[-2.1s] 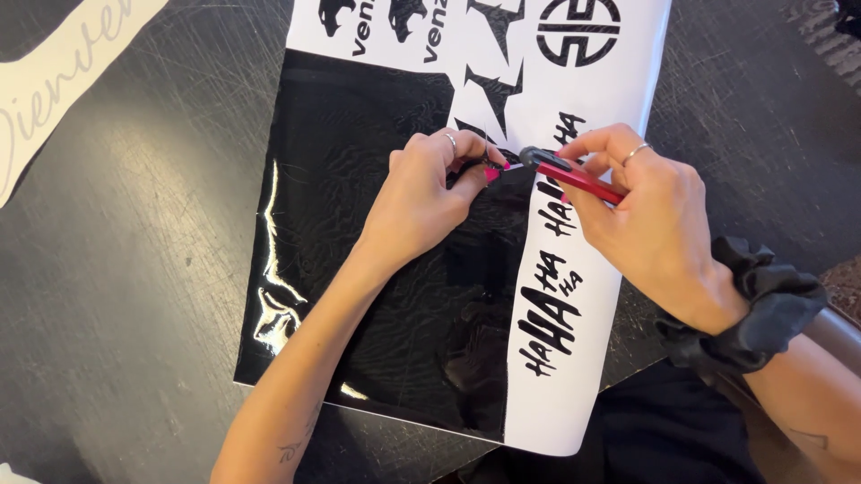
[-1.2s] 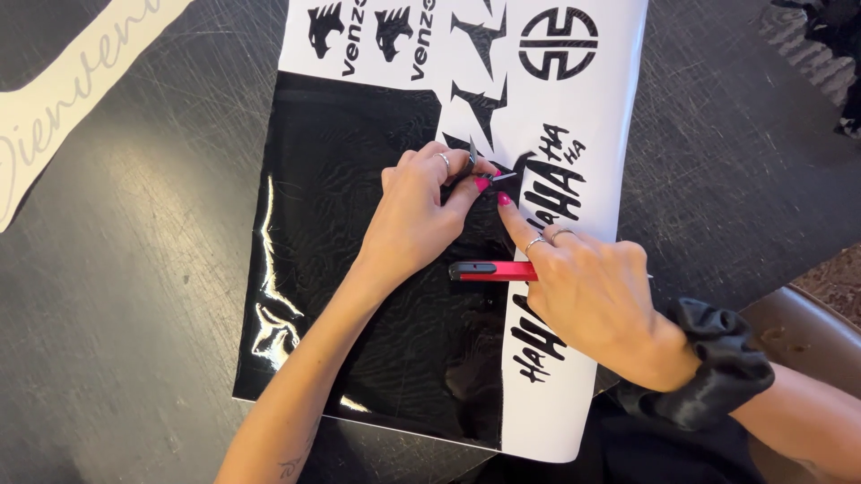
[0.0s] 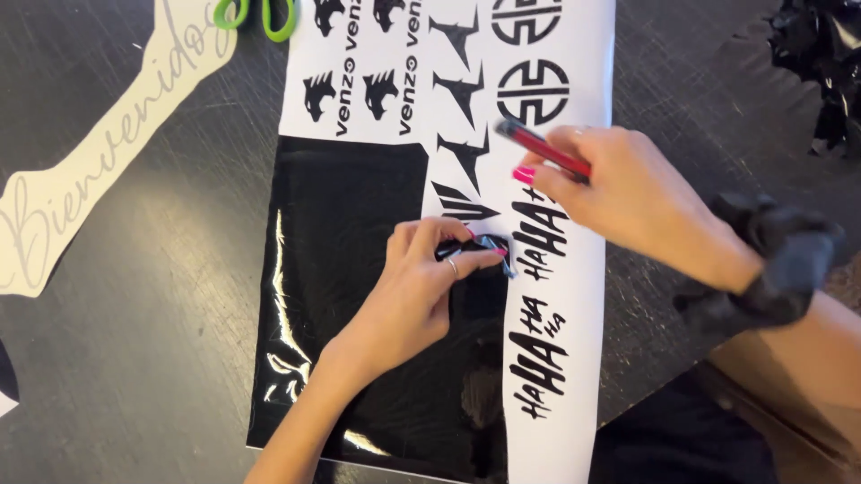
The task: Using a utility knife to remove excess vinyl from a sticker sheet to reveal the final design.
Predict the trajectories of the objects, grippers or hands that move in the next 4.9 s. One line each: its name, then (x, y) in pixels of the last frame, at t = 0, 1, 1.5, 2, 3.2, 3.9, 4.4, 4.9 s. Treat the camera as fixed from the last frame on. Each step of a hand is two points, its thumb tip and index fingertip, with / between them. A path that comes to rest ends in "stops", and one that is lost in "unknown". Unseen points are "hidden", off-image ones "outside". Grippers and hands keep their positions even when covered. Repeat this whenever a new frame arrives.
red utility knife: (554, 153) (471, 192) (467, 200) (470, 197) (503, 180) (497, 337) (502, 336) (493, 338)
crumpled black vinyl scrap: (478, 247) (475, 243) (475, 242) (459, 252) (457, 251) (447, 244) (446, 241) (451, 255)
left hand: (430, 284)/(501, 251) (425, 295)/(499, 249) (423, 296)/(499, 250) (431, 290)/(501, 266) (431, 273)/(460, 222) (441, 248)/(451, 230) (434, 246)/(456, 225) (447, 274)/(470, 217)
right hand: (527, 175)/(540, 188) (500, 210)/(507, 215) (505, 214)/(521, 210) (505, 216)/(518, 211) (513, 217)/(521, 196) (520, 309)/(475, 267) (520, 316)/(488, 260) (512, 316)/(490, 270)

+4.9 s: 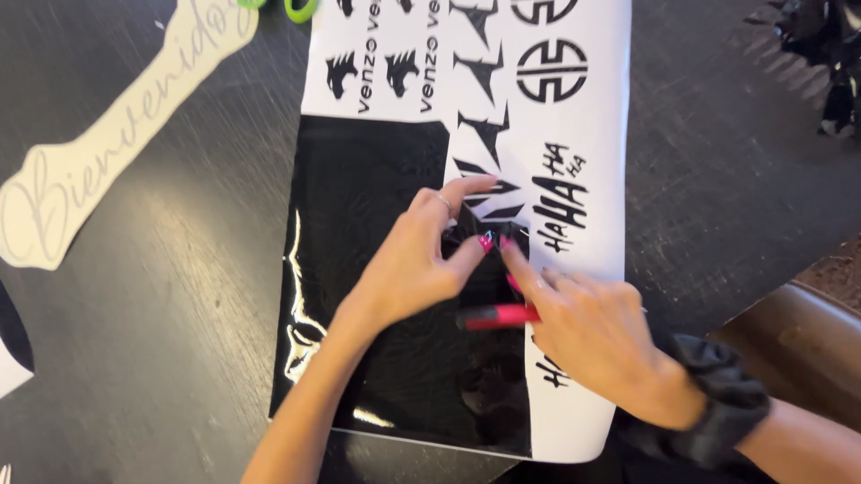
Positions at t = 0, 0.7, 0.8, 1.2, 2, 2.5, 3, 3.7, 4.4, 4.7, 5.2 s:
red utility knife: (514, 315) (565, 98) (543, 91) (555, 107) (549, 112) (548, 114) (546, 114) (542, 114) (540, 112) (542, 112) (541, 124)
crumpled black vinyl scrap: (478, 229) (480, 235) (483, 229) (483, 232) (486, 232) (484, 232) (488, 229) (490, 228) (473, 184) (467, 202) (455, 207)
left hand: (474, 246)/(496, 192) (481, 267)/(523, 235) (480, 261)/(523, 233) (481, 261)/(524, 222) (482, 265)/(524, 219) (481, 271)/(530, 224) (489, 250)/(526, 214) (494, 237)/(509, 218) (461, 219)/(486, 151) (442, 245)/(474, 147) (417, 223)/(436, 246)
right hand: (532, 294)/(512, 249) (517, 133)/(509, 130) (514, 139)/(514, 130) (513, 166)/(524, 139) (510, 168)/(520, 146) (513, 168)/(521, 145) (513, 167)/(521, 142) (513, 163)/(520, 143) (510, 163)/(517, 139) (517, 163)/(522, 139) (514, 164)/(524, 139)

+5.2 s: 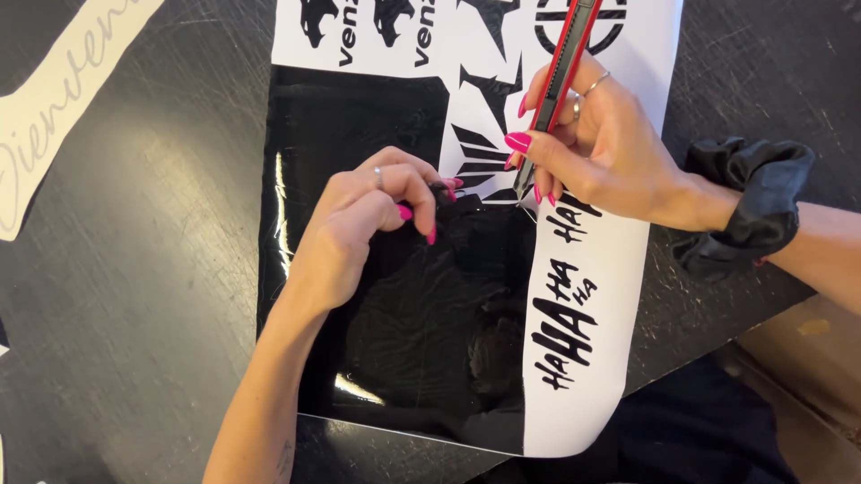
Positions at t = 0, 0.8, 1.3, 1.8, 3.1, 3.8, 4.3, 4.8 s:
red utility knife: (557, 87) (561, 80) (569, 76) (507, 350) (479, 313) (504, 308) (505, 306) (508, 322)
crumpled black vinyl scrap: (441, 199) (446, 218) (439, 202) (433, 214) (441, 223) (439, 209) (447, 237) (467, 267)
left hand: (394, 218)/(417, 246) (458, 217)/(461, 208) (438, 205)/(459, 193) (424, 189)/(435, 205) (445, 175)/(422, 219) (443, 228)/(455, 167) (458, 234)/(461, 224) (466, 265)/(486, 259)
right hand: (519, 138)/(535, 107) (519, 141)/(537, 107) (530, 118)/(547, 85) (490, 309)/(469, 261) (482, 283)/(464, 232) (524, 282)/(488, 223) (546, 291)/(485, 227) (525, 281)/(501, 235)

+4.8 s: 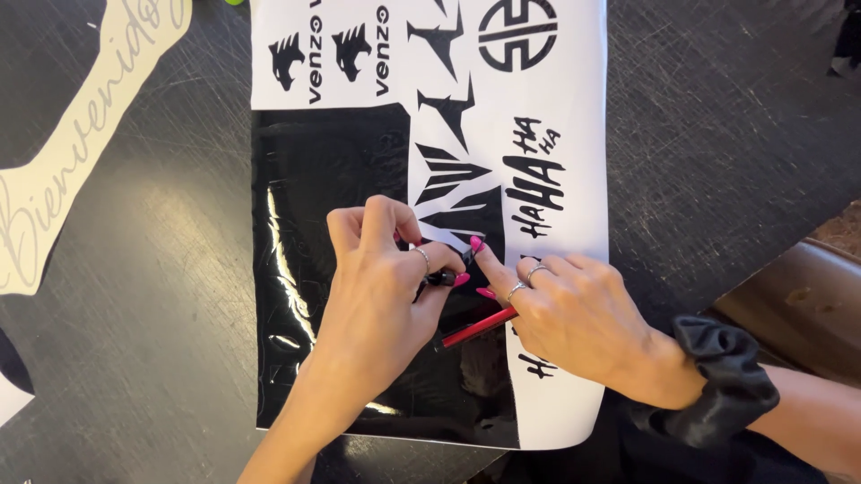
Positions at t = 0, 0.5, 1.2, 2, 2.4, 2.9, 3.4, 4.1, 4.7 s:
red utility knife: (491, 323) (497, 325) (491, 358) (465, 341) (464, 341) (481, 340) (476, 352) (471, 347) (476, 353)
crumpled black vinyl scrap: (444, 274) (437, 277) (414, 241) (418, 243) (432, 277) (428, 280) (427, 275) (408, 268) (436, 287)
left hand: (444, 273)/(459, 264) (460, 283)/(465, 274) (427, 250)/(438, 248) (404, 257)/(436, 248) (428, 287)/(457, 276) (402, 270)/(448, 253) (392, 261)/(452, 239) (398, 292)/(444, 257) (439, 312)/(459, 293)
right hand: (504, 282)/(474, 241) (501, 284)/(480, 243) (532, 321)/(462, 281) (503, 312)/(441, 270) (500, 309)/(454, 282) (502, 324)/(465, 267) (511, 312)/(449, 283) (513, 311)/(457, 283) (511, 329)/(479, 323)

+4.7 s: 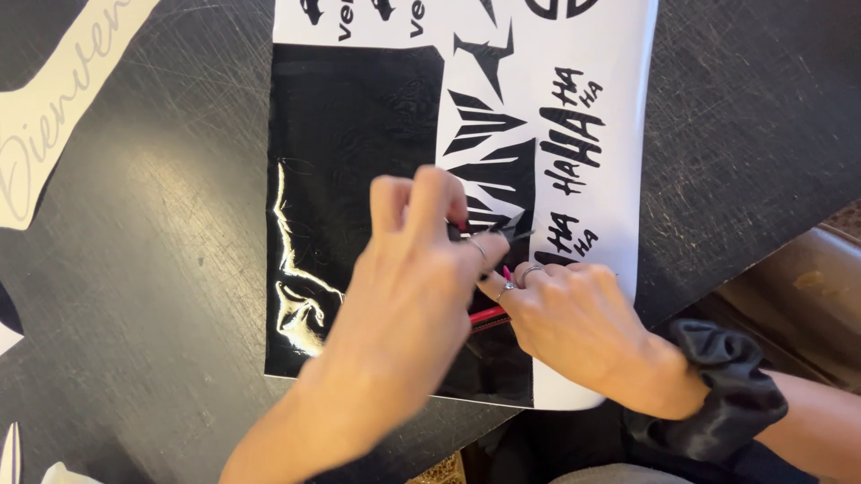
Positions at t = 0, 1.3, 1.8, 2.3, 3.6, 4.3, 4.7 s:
red utility knife: (490, 316) (484, 324) (651, 440) (493, 357) (479, 386) (526, 311) (532, 316)
crumpled black vinyl scrap: (464, 237) (458, 230) (443, 204) (445, 192) (442, 176) (461, 178) (481, 187)
left hand: (466, 263)/(488, 244) (419, 212)/(476, 171) (429, 230)/(463, 195) (414, 222)/(451, 181) (415, 210)/(455, 167) (465, 198)/(492, 145) (487, 203)/(504, 170)
right hand: (527, 293)/(495, 286) (530, 298)/(471, 253) (577, 411)/(533, 340) (475, 315)/(451, 298) (464, 332)/(418, 319) (533, 280)/(490, 233) (557, 299)/(501, 235)

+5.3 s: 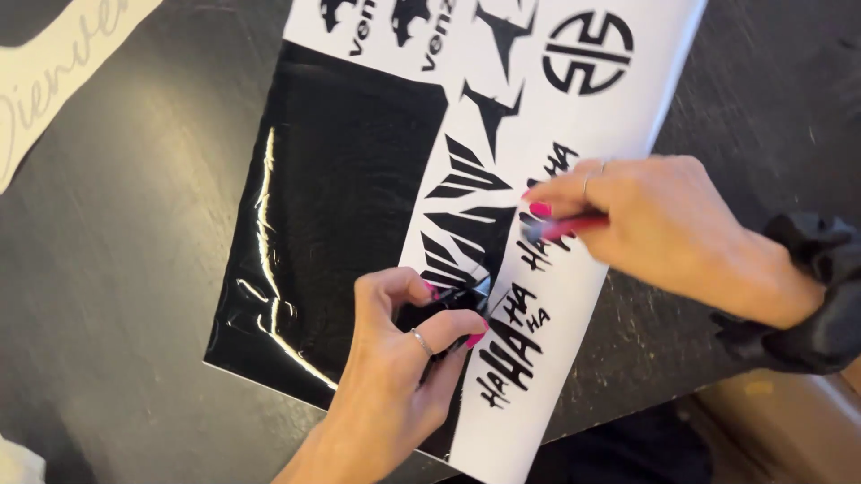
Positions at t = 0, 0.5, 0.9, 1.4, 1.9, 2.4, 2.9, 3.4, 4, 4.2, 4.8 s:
red utility knife: (572, 226) (626, 85) (590, 94) (588, 91) (574, 103) (578, 104) (570, 103) stops
crumpled black vinyl scrap: (451, 304) (403, 297) (441, 299) (466, 244) (476, 230) (458, 225) (431, 224) (430, 229) (440, 238) (444, 244) (458, 242)
left hand: (469, 337)/(478, 323) (416, 276)/(457, 257) (463, 258)/(427, 347) (490, 241)/(472, 227) (467, 247)/(473, 142) (473, 223)/(483, 178) (442, 231)/(442, 176) (440, 244)/(440, 183) (443, 258)/(454, 192) (447, 258)/(462, 188) (454, 263)/(472, 190)
right hand: (567, 212)/(522, 192) (564, 107)/(543, 103) (542, 144)/(550, 126) (538, 141)/(551, 134) (528, 156)/(535, 151) (531, 154)/(539, 140) (525, 163)/(531, 144) stops

